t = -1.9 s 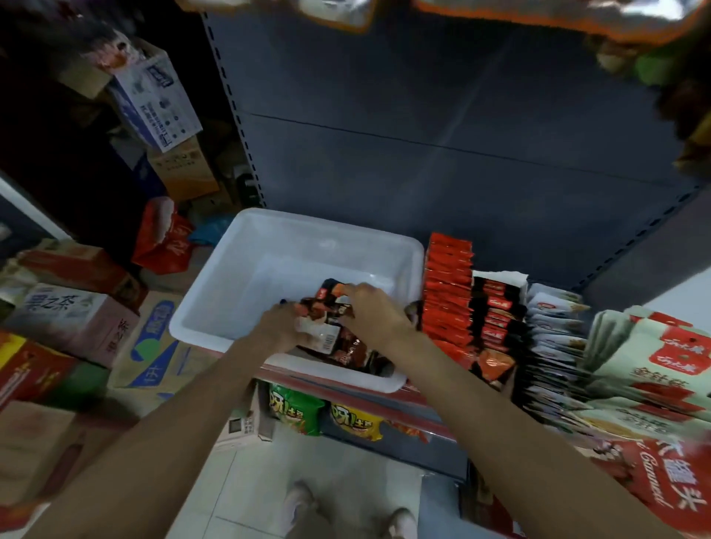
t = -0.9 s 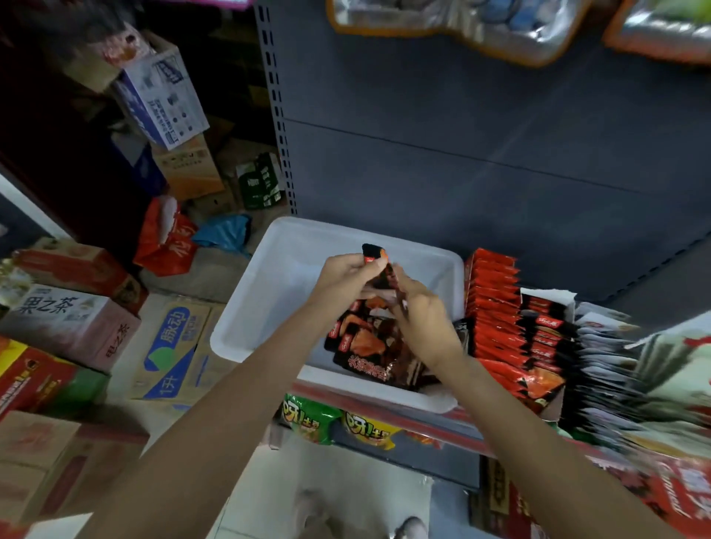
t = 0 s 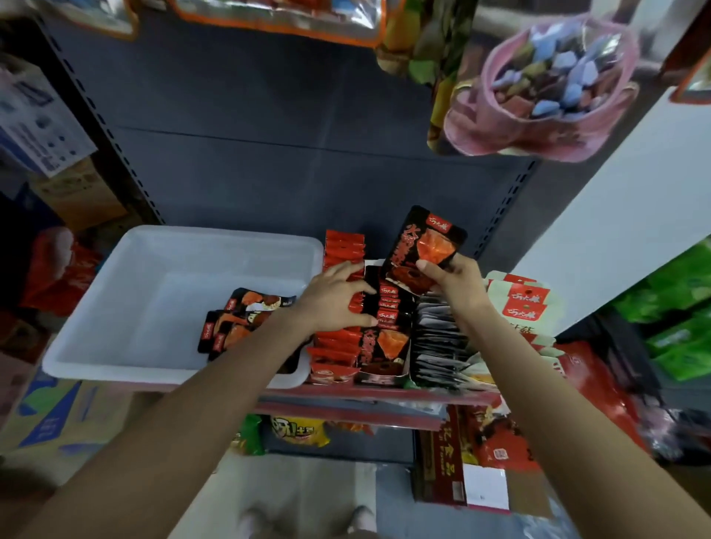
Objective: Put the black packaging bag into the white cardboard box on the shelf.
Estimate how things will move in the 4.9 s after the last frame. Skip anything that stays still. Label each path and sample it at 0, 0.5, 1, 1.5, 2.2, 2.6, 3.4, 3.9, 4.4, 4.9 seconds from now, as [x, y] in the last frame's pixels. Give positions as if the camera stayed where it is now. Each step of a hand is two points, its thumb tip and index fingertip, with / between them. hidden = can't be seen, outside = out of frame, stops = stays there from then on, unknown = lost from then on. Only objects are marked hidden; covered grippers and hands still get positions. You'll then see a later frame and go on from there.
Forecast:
black snack packet: [422, 251] [386, 267] [385, 289] hidden hidden hidden hidden hidden hidden hidden
black snack packet: [231, 338] [231, 338] [231, 338] [231, 338] [237, 347] [227, 317] [342, 269] [434, 243] [404, 258] [403, 257]
left hand: [376, 319]/[378, 286] [373, 325]/[378, 304] [372, 324]/[380, 299] [307, 293]/[306, 270] [217, 345]/[215, 326] [221, 332]/[204, 312] [322, 261]/[318, 257] [375, 274]/[370, 247] [370, 285]/[375, 277] [367, 296]/[375, 297]
right hand: [414, 261]/[414, 257] [396, 280]/[394, 276] [399, 285]/[388, 278] [362, 280]/[351, 266] [263, 357]/[253, 309] [259, 297]/[249, 287] [372, 264]/[375, 247] [431, 238]/[437, 236] [407, 260]/[411, 251] [405, 254]/[412, 245]

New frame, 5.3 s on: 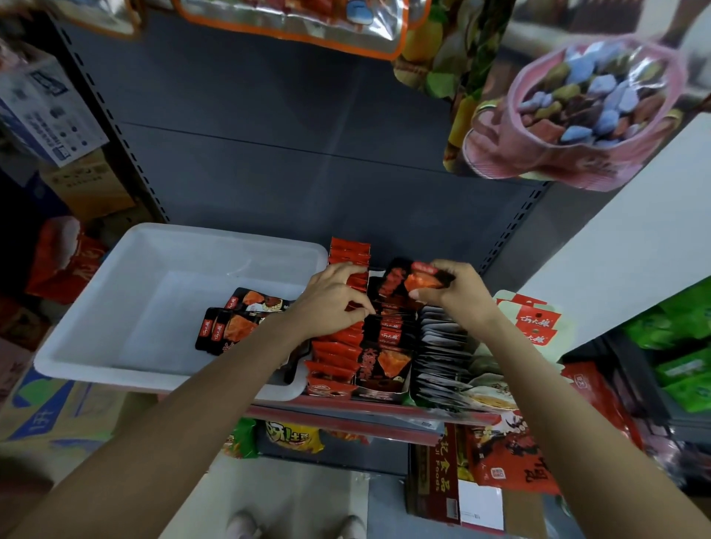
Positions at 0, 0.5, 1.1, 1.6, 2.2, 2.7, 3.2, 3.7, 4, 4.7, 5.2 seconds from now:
black snack packet: [409, 284] [393, 288] [396, 288] [396, 288] [396, 288] hidden hidden hidden hidden hidden hidden
black snack packet: [235, 331] [235, 331] [235, 331] [226, 330] [219, 276] [376, 256] [392, 281] [398, 294] [393, 291] [402, 298] [402, 298]
left hand: [370, 308]/[378, 308] [368, 310]/[378, 304] [246, 303]/[251, 301] [208, 331]/[209, 337] [207, 262]/[198, 265] [352, 232]/[346, 231] [378, 261]/[371, 260] [386, 274]/[389, 272] [366, 275]/[368, 265] [219, 337]/[227, 316] [209, 310]/[196, 301]
right hand: [407, 295]/[415, 284] [400, 274]/[399, 271] [312, 279]/[300, 268] [248, 346]/[253, 308] [237, 314]/[227, 289] [385, 287]/[392, 281] [401, 303]/[410, 299] [410, 293]/[421, 300] [398, 283]/[400, 266] [258, 330]/[257, 306] [249, 308]/[243, 310]

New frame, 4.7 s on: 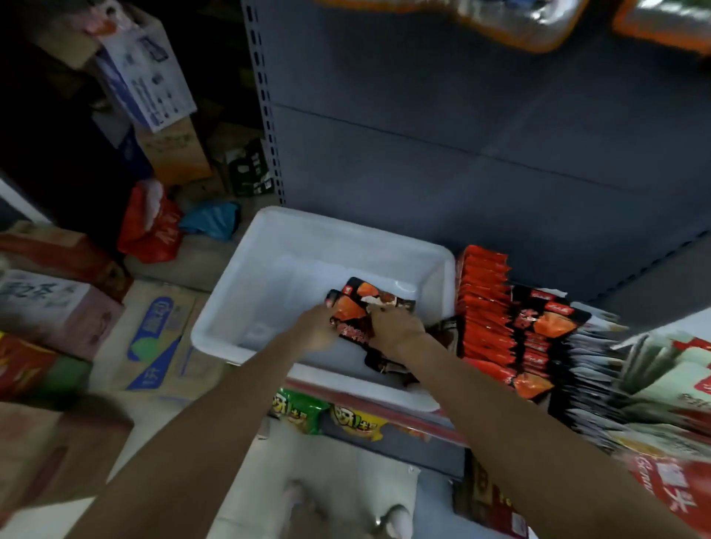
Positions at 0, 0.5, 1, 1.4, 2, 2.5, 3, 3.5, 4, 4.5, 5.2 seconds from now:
black snack packet: [353, 318] [347, 309] [443, 277] [548, 304] [549, 335] [548, 339] [548, 344] [548, 344] hidden hidden hidden
black snack packet: hidden hidden hidden [359, 319] [359, 319] [359, 319] [354, 318] [348, 305] [461, 264] [570, 307] [562, 321]
left hand: [335, 329]/[339, 308] [331, 303]/[317, 291] [427, 262]/[421, 257] [551, 289]/[538, 282] [556, 307]/[555, 302] [463, 300]/[467, 294] [336, 330]/[337, 305] [343, 305]/[327, 284] [452, 267]/[426, 217] [560, 319]/[575, 250] [552, 318]/[580, 281]
right hand: [378, 329]/[373, 304] [374, 307]/[368, 308] [468, 323]/[475, 290] [561, 329]/[584, 316] [580, 331]/[577, 327] [503, 311]/[505, 289] [366, 339]/[371, 304] [358, 316]/[363, 307] [460, 308]/[471, 273] [559, 343]/[596, 322] [568, 335]/[581, 325]

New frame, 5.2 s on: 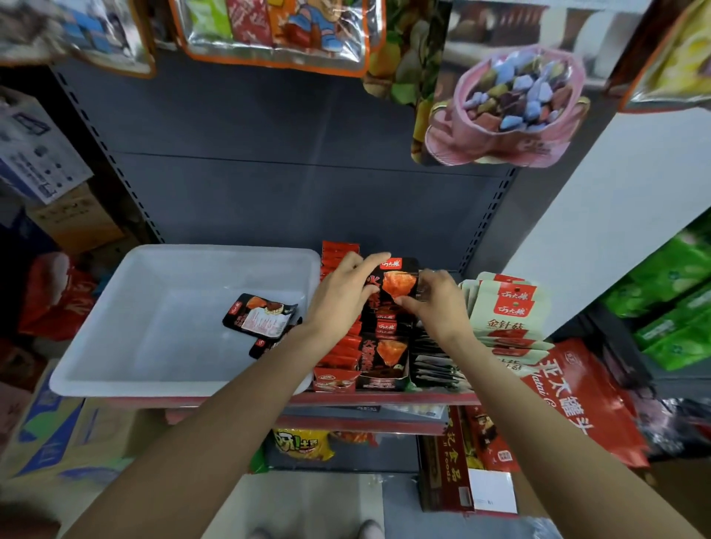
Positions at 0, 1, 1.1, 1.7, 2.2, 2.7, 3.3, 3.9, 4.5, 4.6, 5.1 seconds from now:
black snack packet: [260, 317] [265, 316] [262, 318] [247, 325] [286, 270] [392, 260] [393, 273] [391, 291] [395, 286] stops
left hand: [375, 283]/[386, 248] [242, 326]/[253, 307] [233, 335]/[245, 307] [216, 328]/[205, 295] [252, 273]/[246, 271] [368, 258]/[355, 253] [373, 278]/[364, 275] [379, 270]/[384, 269] [336, 285]/[335, 274] [294, 289]/[297, 282] [206, 363]/[209, 349]
right hand: [397, 296]/[409, 285] [280, 311]/[276, 292] [270, 316]/[269, 295] [253, 313]/[245, 299] [291, 291]/[283, 275] [401, 273]/[408, 273] [403, 271]/[407, 263] [410, 279]/[410, 279] [366, 287]/[360, 280] [327, 293]/[322, 284] [239, 345]/[247, 325]

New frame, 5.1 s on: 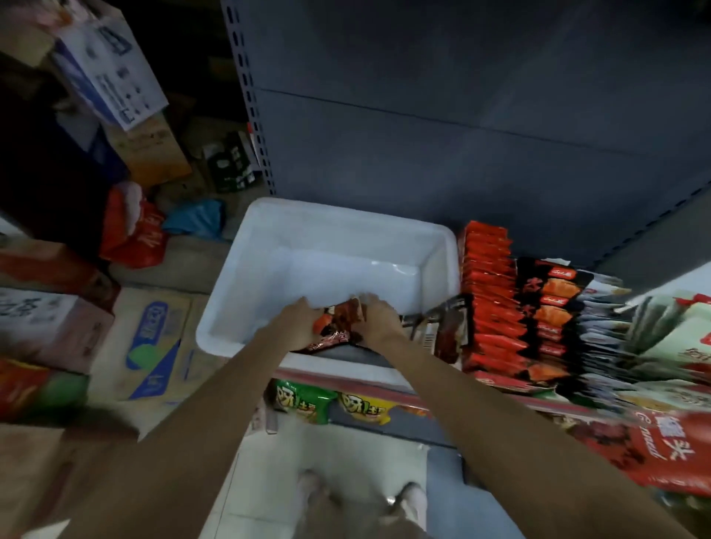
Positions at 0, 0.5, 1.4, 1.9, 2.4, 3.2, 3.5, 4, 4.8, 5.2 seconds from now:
black snack packet: [337, 323] [362, 266] [563, 267] [560, 273] [546, 279] [566, 291] [566, 291] hidden hidden hidden
black snack packet: hidden [368, 320] [368, 320] [368, 320] [368, 320] [355, 322] [346, 313] [422, 259] [578, 269] [563, 283]
left hand: [322, 332]/[320, 316] [342, 260]/[306, 241] [571, 256]/[562, 242] [565, 248]/[569, 245] [531, 262]/[535, 253] [330, 314]/[338, 304] [315, 309]/[329, 294] [401, 256]/[391, 234] [555, 271]/[548, 253] [552, 275]/[548, 248]
right hand: [360, 320]/[364, 299] [400, 282]/[399, 268] [580, 292]/[589, 284] [580, 284]/[589, 287] [566, 279]/[564, 264] [369, 335]/[368, 320] [363, 318]/[358, 307] [429, 275]/[417, 255] [589, 282]/[599, 264] [583, 284]/[587, 273]

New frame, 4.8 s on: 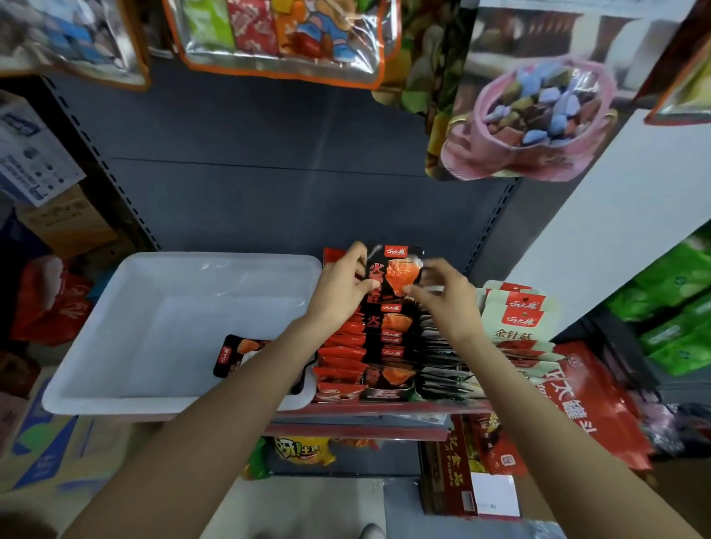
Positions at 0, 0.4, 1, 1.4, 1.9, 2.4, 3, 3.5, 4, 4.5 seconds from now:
black snack packet: [394, 277] [394, 291] [392, 295] [392, 295] [392, 295] hidden hidden hidden hidden hidden
black snack packet: [240, 357] [240, 357] [240, 357] [238, 352] [224, 295] [328, 270] [381, 280] [394, 292] stops
left hand: [379, 281]/[366, 267] [381, 285]/[373, 262] [253, 322]/[256, 313] [219, 358]/[207, 361] [193, 288]/[204, 294] [308, 258]/[296, 264] [365, 271]/[350, 277] [379, 285]/[362, 292] [378, 290]/[370, 268] [375, 317]/[367, 297]
right hand: [405, 287]/[413, 270] [408, 288]/[410, 279] [297, 323]/[290, 298] [259, 371]/[261, 346] [249, 307]/[235, 297] [337, 306]/[334, 268] [397, 303]/[406, 297] [401, 287]/[415, 261] [407, 279]/[412, 271] [413, 272]/[415, 262]

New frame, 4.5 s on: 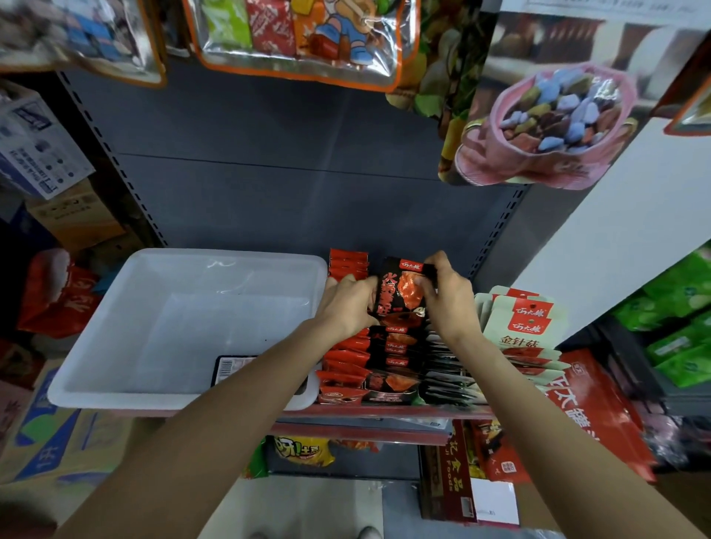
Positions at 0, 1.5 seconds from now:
black snack packet: [404, 291] [408, 315]
left hand: [381, 319]/[373, 299] [224, 371]/[214, 370]
right hand: [420, 275]/[423, 265] [270, 369]/[264, 345]

